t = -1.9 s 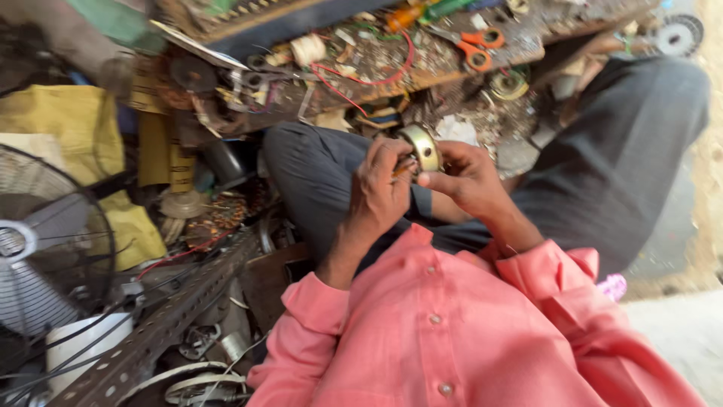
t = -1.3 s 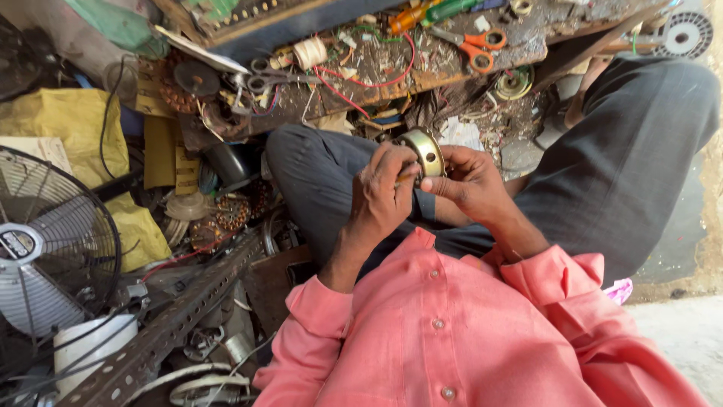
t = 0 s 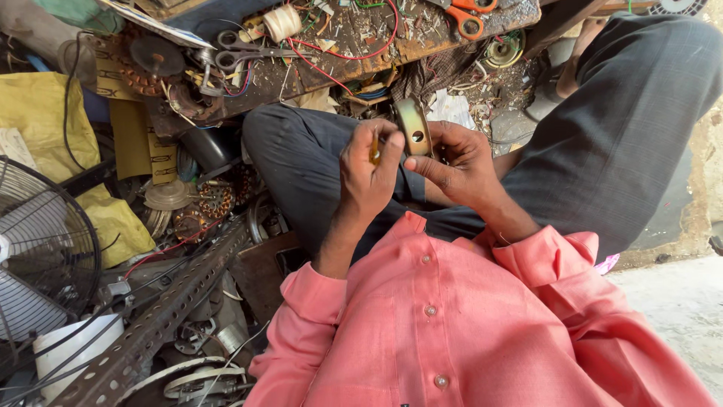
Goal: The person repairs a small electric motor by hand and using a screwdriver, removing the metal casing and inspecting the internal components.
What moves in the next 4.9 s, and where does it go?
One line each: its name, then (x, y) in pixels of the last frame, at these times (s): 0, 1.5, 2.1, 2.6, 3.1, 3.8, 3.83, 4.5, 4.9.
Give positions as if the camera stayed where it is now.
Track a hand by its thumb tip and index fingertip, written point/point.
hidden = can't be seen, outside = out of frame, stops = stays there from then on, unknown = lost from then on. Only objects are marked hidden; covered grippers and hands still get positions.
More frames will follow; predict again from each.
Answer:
small round brass-coloured motor casing: (413, 128) (415, 132) (416, 133) (417, 133) (418, 130) (418, 132) (416, 132) (422, 128) (427, 135)
thin yellow screwdriver: (374, 150) (385, 153) (387, 155) (389, 146) (390, 151) (387, 154) (388, 149) (365, 146) (352, 144)
left hand: (395, 138)/(389, 134) (402, 135)/(392, 130) (406, 136)/(398, 128) (406, 124)/(392, 143) (404, 131)/(396, 140) (404, 134)/(399, 143) (403, 132)/(396, 144) (386, 123)/(394, 131) (384, 134)/(384, 132)
right hand: (410, 167)/(410, 137) (417, 165)/(416, 138) (418, 164)/(415, 134) (417, 164)/(415, 133) (419, 163)/(418, 134) (418, 162)/(417, 137) (418, 163)/(417, 136) (424, 156)/(424, 130) (466, 150)/(440, 119)

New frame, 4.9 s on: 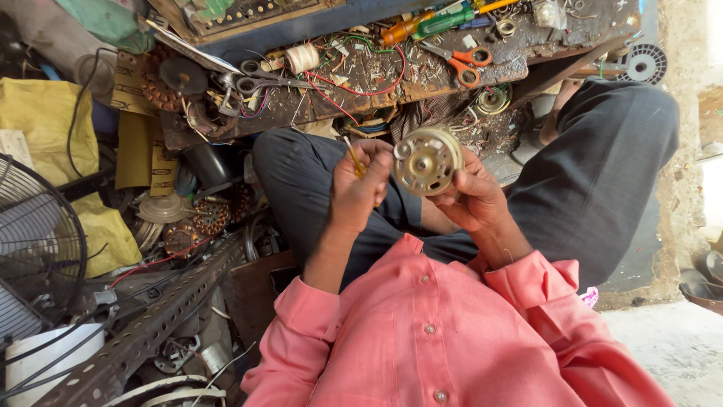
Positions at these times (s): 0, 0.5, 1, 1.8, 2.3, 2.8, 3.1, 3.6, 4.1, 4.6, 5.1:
small round brass-coloured motor casing: (427, 162) (438, 175) (447, 158) (444, 151) (433, 168) (439, 156) (451, 150) (440, 153) (438, 152) (439, 153) (433, 163)
thin yellow screwdriver: (357, 164) (358, 166) outside (338, 99) (402, 163) (407, 157) (416, 154) (405, 158) (409, 153) (411, 151) (380, 151)
left hand: (387, 157)/(387, 155) (381, 159)/(380, 153) outside (348, 97)/(355, 73) (398, 180)/(391, 164) (399, 166)/(389, 166) (405, 168)/(394, 158) (407, 164)/(390, 151) (408, 169)/(388, 156) (406, 163)/(380, 157) (387, 161)/(384, 142)
right hand: (462, 177)/(439, 148) (441, 173)/(430, 152) (448, 147)/(443, 142) (438, 161)/(436, 138) (427, 168)/(424, 148) (423, 169)/(426, 156) (426, 154)/(431, 149) (426, 154)/(429, 139) (427, 154)/(426, 138) (427, 156)/(427, 138) (426, 171)/(422, 153)

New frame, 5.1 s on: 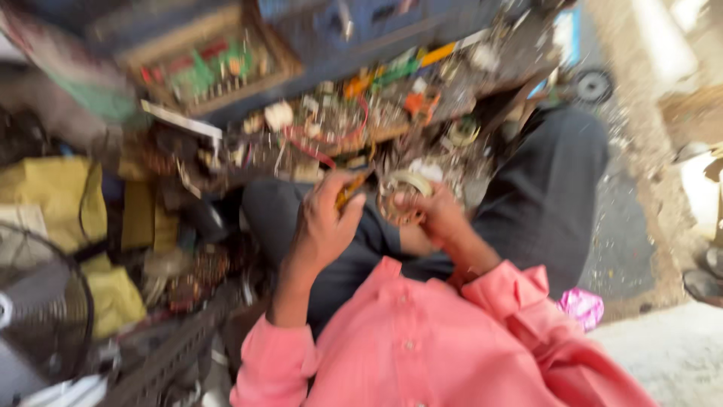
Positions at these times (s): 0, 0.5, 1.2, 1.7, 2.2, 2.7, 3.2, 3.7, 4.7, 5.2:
thin yellow screwdriver: (351, 189) (372, 200) (387, 192) (385, 194) (387, 192) (384, 193) (381, 199) (380, 192) (377, 207) (380, 209)
left hand: (358, 196)/(353, 181) (376, 196)/(376, 181) (385, 185)/(383, 177) (390, 187)/(384, 180) (388, 188)/(386, 180) (385, 189)/(384, 180) (385, 189)/(383, 181) (385, 193)/(382, 182) (380, 200)/(377, 193) (380, 198)/(375, 194)
right hand: (400, 203)/(396, 189) (394, 205)/(387, 189) (399, 195)/(392, 178) (402, 197)/(394, 178) (401, 197)/(395, 181) (401, 198)/(393, 182) (400, 199)/(392, 184) (402, 200)/(396, 183) (392, 216)/(386, 197) (393, 217)/(390, 198)

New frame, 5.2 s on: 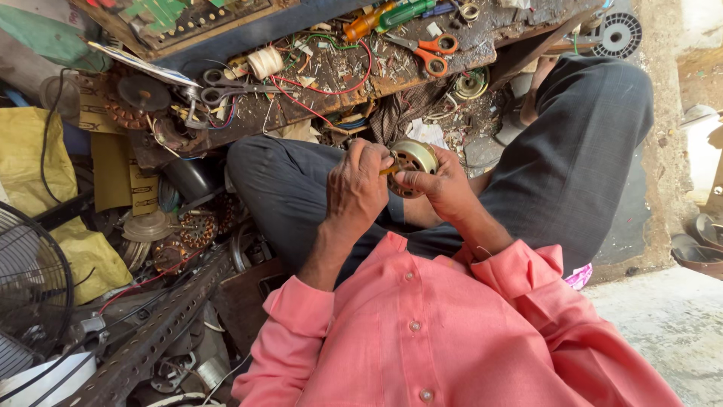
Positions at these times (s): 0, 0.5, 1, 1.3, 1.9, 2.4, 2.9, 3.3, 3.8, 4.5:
thin yellow screwdriver: (387, 171) (385, 176) (392, 172) (377, 158) (370, 171) stops
left hand: (388, 158)/(383, 154) (389, 164)/(388, 153) (388, 159)/(384, 154) (385, 157)/(377, 154) (364, 190)/(359, 170) (367, 188)/(362, 170) (366, 192)/(364, 184) (366, 191)/(363, 173) (362, 195)/(364, 177) (375, 186)/(353, 185)

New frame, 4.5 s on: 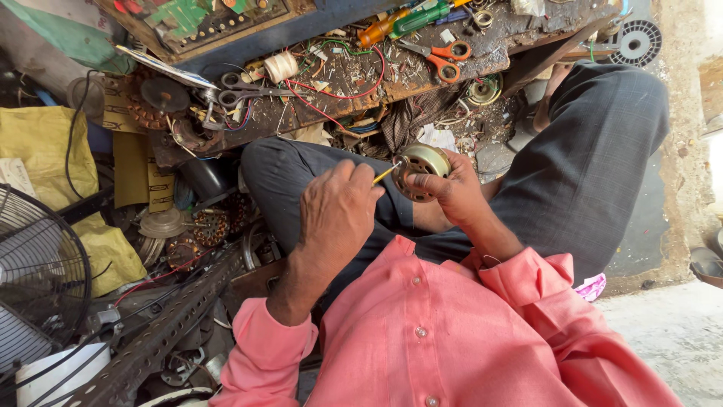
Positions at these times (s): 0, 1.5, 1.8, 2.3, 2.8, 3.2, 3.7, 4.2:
small round brass-coloured motor casing: (423, 172) (421, 175) (424, 174) (424, 174) (423, 172) (436, 165) (434, 169) (429, 172)
thin yellow screwdriver: (384, 174) (396, 167) (399, 166) (390, 156) (346, 162) (330, 129) (336, 61) (366, 155)
left hand: (385, 189)/(363, 187) (403, 163)/(396, 159) (405, 165)/(403, 153) (402, 159)/(390, 157) (367, 155)/(368, 150) (349, 126)/(351, 130) (341, 65)/(336, 65) (390, 160)/(394, 156)
right hand: (411, 181)/(409, 160) (416, 181)/(410, 157) (419, 179)/(411, 155) (419, 179)/(411, 157) (426, 175)/(418, 155) (438, 159)/(437, 144) (431, 162)/(431, 150) (466, 141)/(428, 146)

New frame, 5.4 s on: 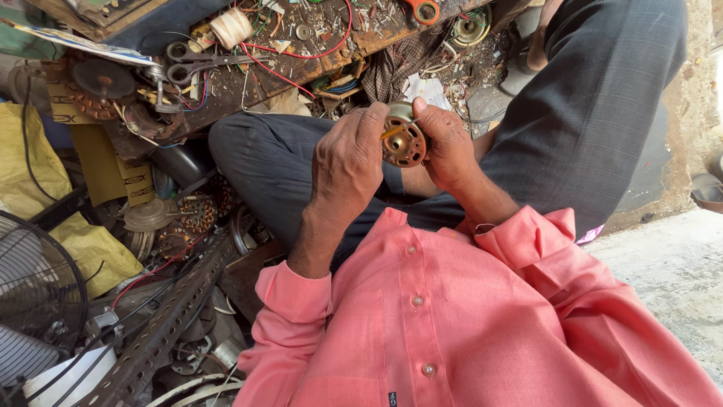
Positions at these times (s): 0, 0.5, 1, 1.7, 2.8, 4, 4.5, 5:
thin yellow screwdriver: (391, 132) (390, 143) (386, 146) (384, 143) (383, 146) (371, 138) (381, 144) (393, 141)
left hand: (379, 131)/(381, 105) (386, 131)/(382, 100) (385, 127)/(383, 96) (382, 128)/(379, 89) (389, 127)/(387, 91) (380, 128)/(373, 89) (382, 128)/(382, 88) (375, 129)/(392, 83)

